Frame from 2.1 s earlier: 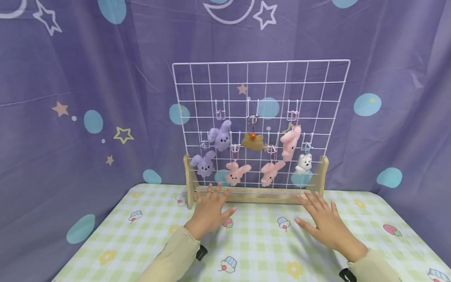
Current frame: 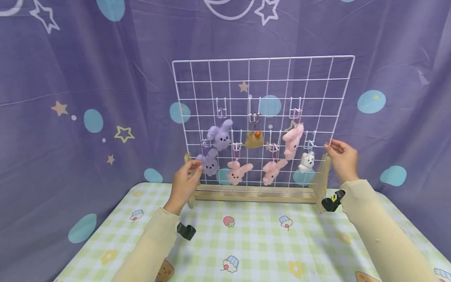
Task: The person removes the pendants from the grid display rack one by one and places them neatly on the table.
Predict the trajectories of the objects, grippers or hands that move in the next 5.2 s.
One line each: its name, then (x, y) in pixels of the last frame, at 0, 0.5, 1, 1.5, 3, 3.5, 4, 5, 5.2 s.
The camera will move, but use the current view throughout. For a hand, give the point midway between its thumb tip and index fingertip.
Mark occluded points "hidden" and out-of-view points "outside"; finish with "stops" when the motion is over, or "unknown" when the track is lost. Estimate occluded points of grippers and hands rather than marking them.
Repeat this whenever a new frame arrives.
purple plush bunny pendant: (209, 164) (209, 164) (209, 164) (209, 164) (209, 165) (211, 164) (209, 164) (219, 188) (223, 195)
left hand: (196, 164) (197, 164) (194, 161) (196, 153) (199, 145) (199, 147) (196, 146) (206, 170) (211, 179)

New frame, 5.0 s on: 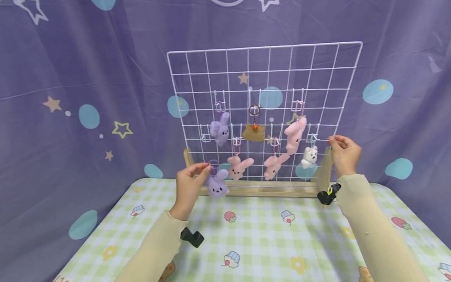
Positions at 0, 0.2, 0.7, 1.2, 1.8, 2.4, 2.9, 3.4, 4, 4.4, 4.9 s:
purple plush bunny pendant: (218, 185) (222, 192) (221, 212) (220, 225) (218, 230) (216, 237) (217, 233) (219, 231) stops
left hand: (205, 166) (210, 174) (210, 195) (208, 208) (205, 215) (204, 219) (208, 212) (212, 207) (214, 207) (215, 207) (210, 193)

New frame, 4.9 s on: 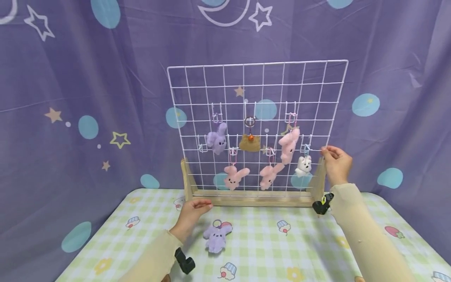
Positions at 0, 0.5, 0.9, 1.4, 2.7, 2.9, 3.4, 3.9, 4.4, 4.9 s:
purple plush bunny pendant: (218, 140) (218, 140) (218, 140) (218, 140) (219, 142) (219, 141) (216, 139) (215, 150) (217, 172) (223, 196)
left hand: (207, 203) (203, 176) (204, 159) (204, 139) (208, 121) (207, 120) (204, 116) (203, 126) (208, 150) (212, 176)

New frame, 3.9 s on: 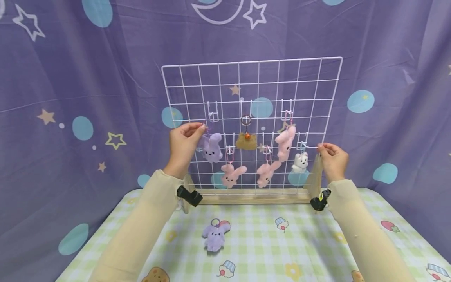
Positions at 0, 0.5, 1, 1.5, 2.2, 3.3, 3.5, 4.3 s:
purple plush bunny pendant: (211, 149) (214, 171) (220, 194) (228, 217) (235, 244) (241, 241) (241, 239) (242, 236)
left hand: (199, 126) (204, 149) (209, 175) (219, 197) (229, 225) (232, 218) (233, 215) (235, 213)

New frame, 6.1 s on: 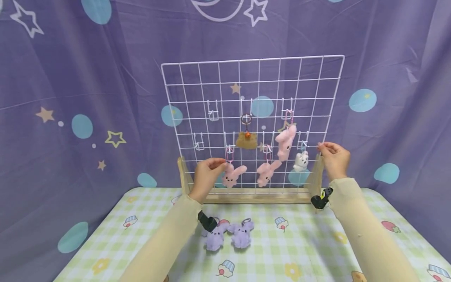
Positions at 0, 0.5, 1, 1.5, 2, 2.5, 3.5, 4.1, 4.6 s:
pink plush bunny pendant: (233, 175) (232, 174) (232, 174) (230, 173) (231, 183) (244, 211) (271, 242) (273, 241) (271, 237)
left hand: (222, 162) (221, 153) (223, 153) (222, 151) (224, 159) (240, 185) (270, 219) (270, 219) (266, 214)

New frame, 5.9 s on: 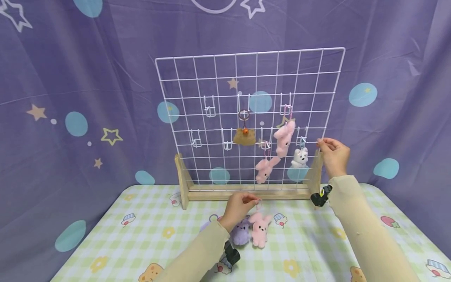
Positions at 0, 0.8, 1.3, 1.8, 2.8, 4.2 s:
left hand: (254, 201) (244, 186) (242, 160) (235, 128) (234, 114) (233, 115)

